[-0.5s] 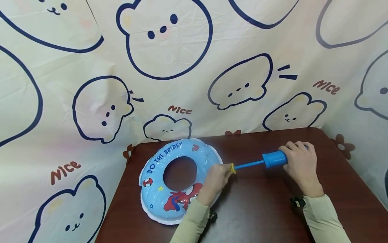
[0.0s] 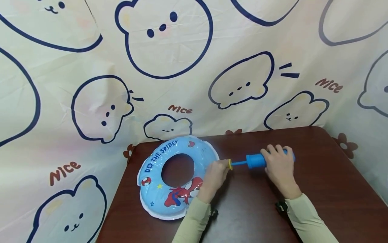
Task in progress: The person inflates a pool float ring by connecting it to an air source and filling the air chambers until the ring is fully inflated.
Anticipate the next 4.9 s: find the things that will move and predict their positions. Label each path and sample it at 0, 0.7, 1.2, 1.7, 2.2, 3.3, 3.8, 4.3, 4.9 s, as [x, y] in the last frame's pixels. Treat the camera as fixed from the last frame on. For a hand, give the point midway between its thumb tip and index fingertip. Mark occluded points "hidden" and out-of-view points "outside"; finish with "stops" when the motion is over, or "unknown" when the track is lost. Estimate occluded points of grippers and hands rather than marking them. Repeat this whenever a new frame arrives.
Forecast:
blue hand air pump: [259, 161] [248, 164] [267, 159] [249, 164] [266, 159] [249, 163] [271, 156] [251, 165] [266, 159]
right hand: [261, 156] [249, 160] [268, 156] [251, 157] [270, 154] [251, 158] [274, 152] [251, 161] [270, 155]

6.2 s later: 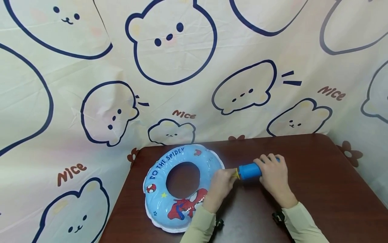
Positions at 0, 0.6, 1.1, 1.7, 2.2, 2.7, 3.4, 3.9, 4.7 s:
blue hand air pump: [251, 171] [275, 164] [255, 170] [264, 167] [272, 164] [251, 170] [278, 162] [258, 166] [270, 164]
right hand: [255, 166] [278, 159] [258, 164] [268, 163] [274, 160] [255, 162] [279, 159] [259, 163] [274, 161]

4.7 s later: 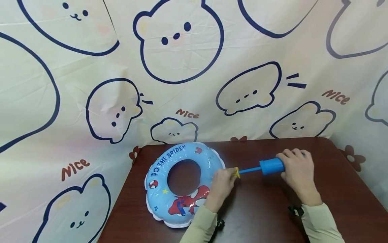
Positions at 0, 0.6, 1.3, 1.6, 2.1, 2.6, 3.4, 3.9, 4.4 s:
blue hand air pump: [273, 165] [268, 166] [261, 167] [277, 164] [259, 171] [264, 169] [270, 167] [254, 172] [266, 166]
right hand: [277, 162] [269, 163] [264, 164] [280, 161] [259, 167] [268, 165] [273, 162] [257, 166] [269, 163]

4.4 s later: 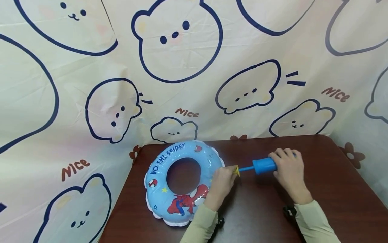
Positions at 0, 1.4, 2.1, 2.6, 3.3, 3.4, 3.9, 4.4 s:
blue hand air pump: [266, 165] [252, 168] [287, 162] [269, 165] [251, 169] [257, 167] [283, 161] [264, 165]
right hand: [269, 162] [254, 165] [289, 158] [271, 161] [255, 166] [260, 164] [286, 158] [266, 161]

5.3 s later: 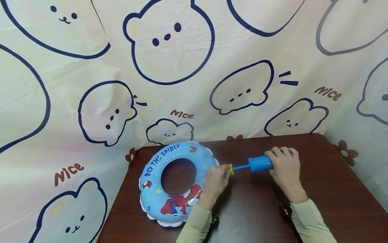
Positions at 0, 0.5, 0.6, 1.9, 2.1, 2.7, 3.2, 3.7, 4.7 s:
blue hand air pump: [261, 163] [277, 159] [274, 160] [265, 161] [275, 159] [257, 165] [245, 168] [269, 161] [250, 161]
right hand: [265, 159] [280, 156] [277, 156] [269, 157] [279, 155] [259, 161] [247, 164] [272, 157] [252, 155]

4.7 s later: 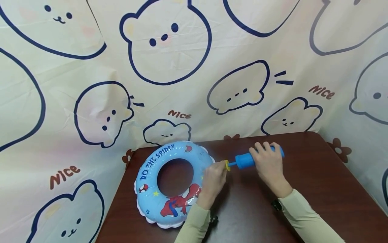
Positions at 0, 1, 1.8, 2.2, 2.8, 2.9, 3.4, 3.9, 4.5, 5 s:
blue hand air pump: [248, 160] [267, 152] [248, 159] [239, 161] [264, 155] [266, 154] [249, 159] [238, 162] [260, 153] [243, 158]
right hand: [249, 154] [271, 148] [249, 152] [241, 157] [268, 151] [269, 151] [251, 158] [242, 161] [262, 151] [244, 157]

